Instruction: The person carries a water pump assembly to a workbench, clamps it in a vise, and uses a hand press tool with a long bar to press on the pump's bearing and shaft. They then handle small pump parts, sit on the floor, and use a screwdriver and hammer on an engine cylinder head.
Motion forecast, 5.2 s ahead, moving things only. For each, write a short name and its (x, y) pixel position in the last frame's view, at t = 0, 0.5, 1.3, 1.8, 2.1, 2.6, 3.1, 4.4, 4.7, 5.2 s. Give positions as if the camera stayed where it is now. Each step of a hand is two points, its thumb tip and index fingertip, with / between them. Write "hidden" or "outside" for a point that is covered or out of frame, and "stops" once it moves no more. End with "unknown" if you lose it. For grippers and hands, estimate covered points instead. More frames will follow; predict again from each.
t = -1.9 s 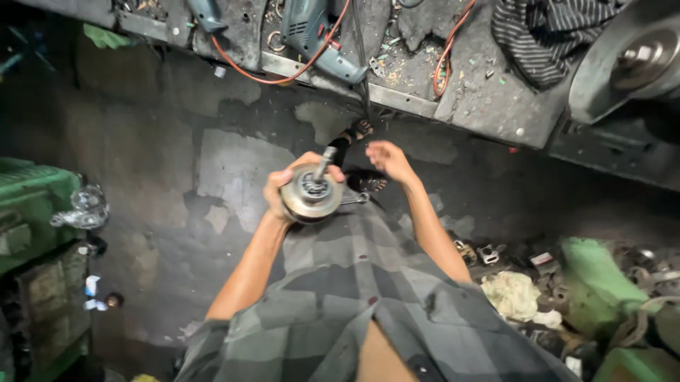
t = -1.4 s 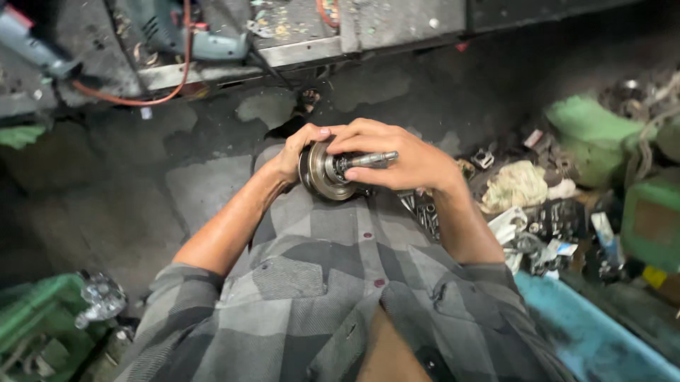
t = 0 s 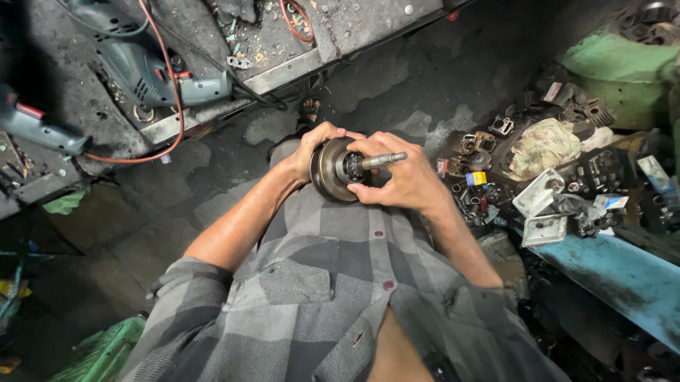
round metal pump assembly with shaft: (340, 168) (348, 170) (352, 165) (444, 154) (461, 163) (451, 170) (471, 169) (460, 160) (467, 161) (392, 122)
left hand: (338, 130)/(372, 147) (349, 132)/(377, 157) (350, 122)/(373, 147) (414, 142)/(414, 154) (431, 154)/(436, 113) (396, 190)/(382, 150) (443, 188)/(464, 141) (439, 175)/(452, 134) (439, 176)/(456, 133) (369, 92)/(400, 84)
right hand: (355, 187)/(352, 148) (361, 183)/(362, 149) (364, 170)/(363, 142) (433, 189)/(454, 116) (485, 145)/(479, 127) (494, 163)/(478, 133) (511, 175)/(498, 141) (492, 162)/(486, 133) (491, 179)/(488, 139) (414, 140)/(419, 104)

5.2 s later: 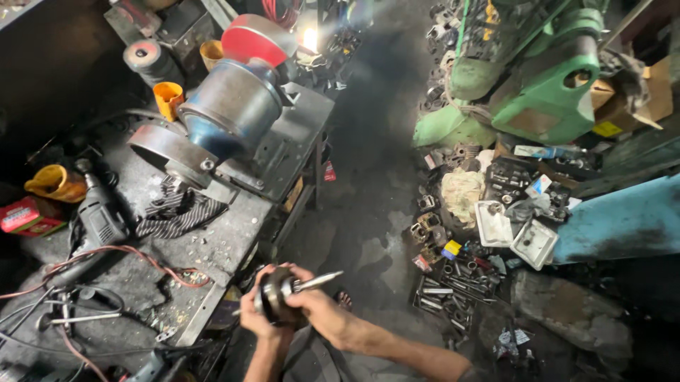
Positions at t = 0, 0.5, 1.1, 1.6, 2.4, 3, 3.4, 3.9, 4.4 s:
round metal pump assembly with shaft: (279, 296) (260, 381) outside outside outside outside hidden hidden hidden
left hand: (252, 291)/(271, 269) (221, 320)/(234, 300) outside outside outside outside outside outside outside
right hand: (296, 297)/(284, 273) (298, 341)/(297, 339) outside outside outside outside unknown

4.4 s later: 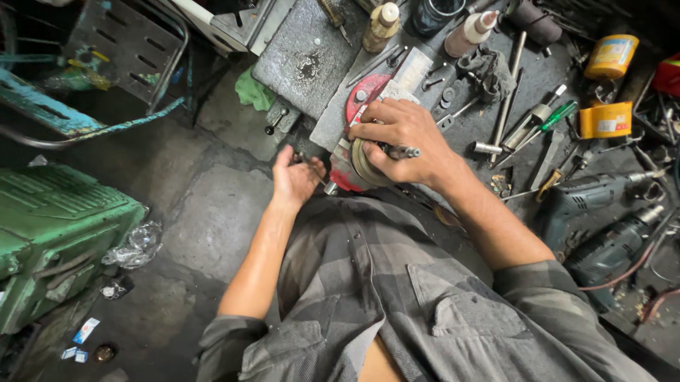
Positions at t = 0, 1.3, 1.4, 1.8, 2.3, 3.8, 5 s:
round metal pump assembly with shaft: (376, 160) (417, 160) (417, 160) (407, 160) (417, 174) stops
cylindrical steel press tool with long bar: hidden hidden hidden hidden hidden (651, 153) (454, 179)
steel vise handle: (317, 175) (373, 210) (370, 209) (359, 203) hidden (360, 204) (360, 204)
left hand: (288, 143)/(315, 157) (416, 192)/(396, 118) (438, 179)/(424, 100) (424, 142)/(435, 116) (435, 161)/(439, 136) (349, 160)/(355, 145) (246, 180)/(258, 163)
right hand: (371, 152)/(354, 134) (371, 216)/(372, 209) (359, 213)/(364, 211) (352, 213)/(359, 212) (340, 191)/(338, 181) outside (454, 174)/(450, 179)

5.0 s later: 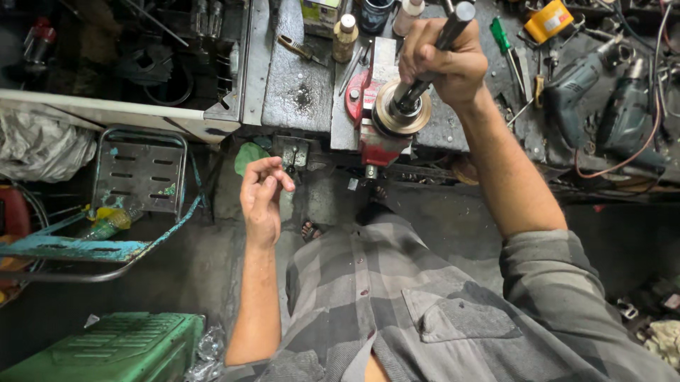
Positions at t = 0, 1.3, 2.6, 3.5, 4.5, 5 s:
cylindrical steel press tool with long bar: (430, 62) (455, 47) (434, 48) (435, 49) (446, 51) (439, 54)
left hand: (273, 179)/(276, 162) (419, 62)/(432, 72) (417, 49)/(431, 71) (422, 49)/(434, 78) (431, 50)/(443, 80) (420, 51)/(439, 81)
right hand: (427, 52)/(429, 68) (490, 8)/outside (461, 13)/outside (458, 24)/outside (485, 23)/(480, 5) (480, 47)/outside

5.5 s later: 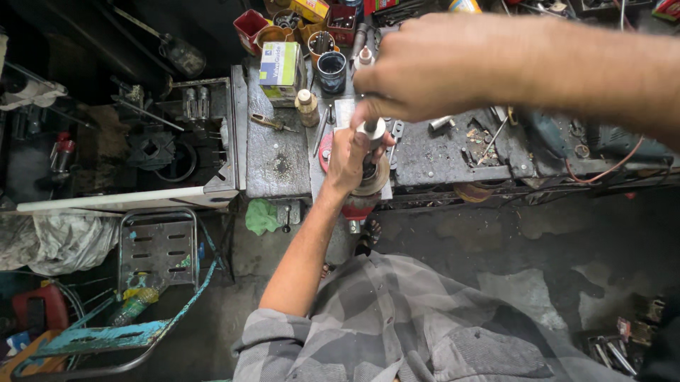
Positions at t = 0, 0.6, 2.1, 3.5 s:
right hand: (381, 117)/(389, 89) (396, 120)/(374, 102) (388, 133)/(388, 101) (372, 124)/(354, 91)

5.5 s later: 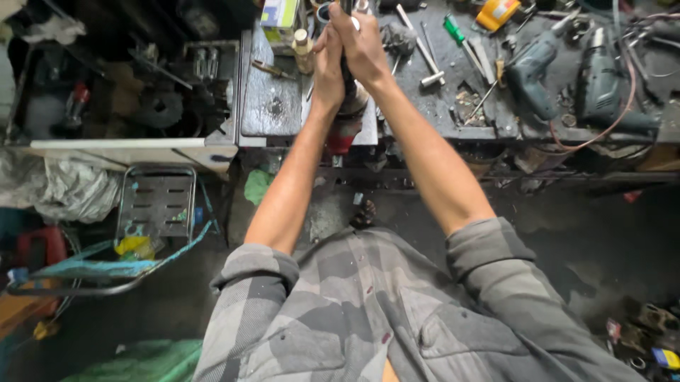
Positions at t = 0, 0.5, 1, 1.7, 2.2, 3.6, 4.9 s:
left hand: (335, 19)/(355, 12) (331, 46)/(367, 61) (331, 46)/(367, 61) (336, 46)/(370, 60) (333, 46)/(369, 60) (335, 54)/(371, 68) (336, 46)/(375, 66)

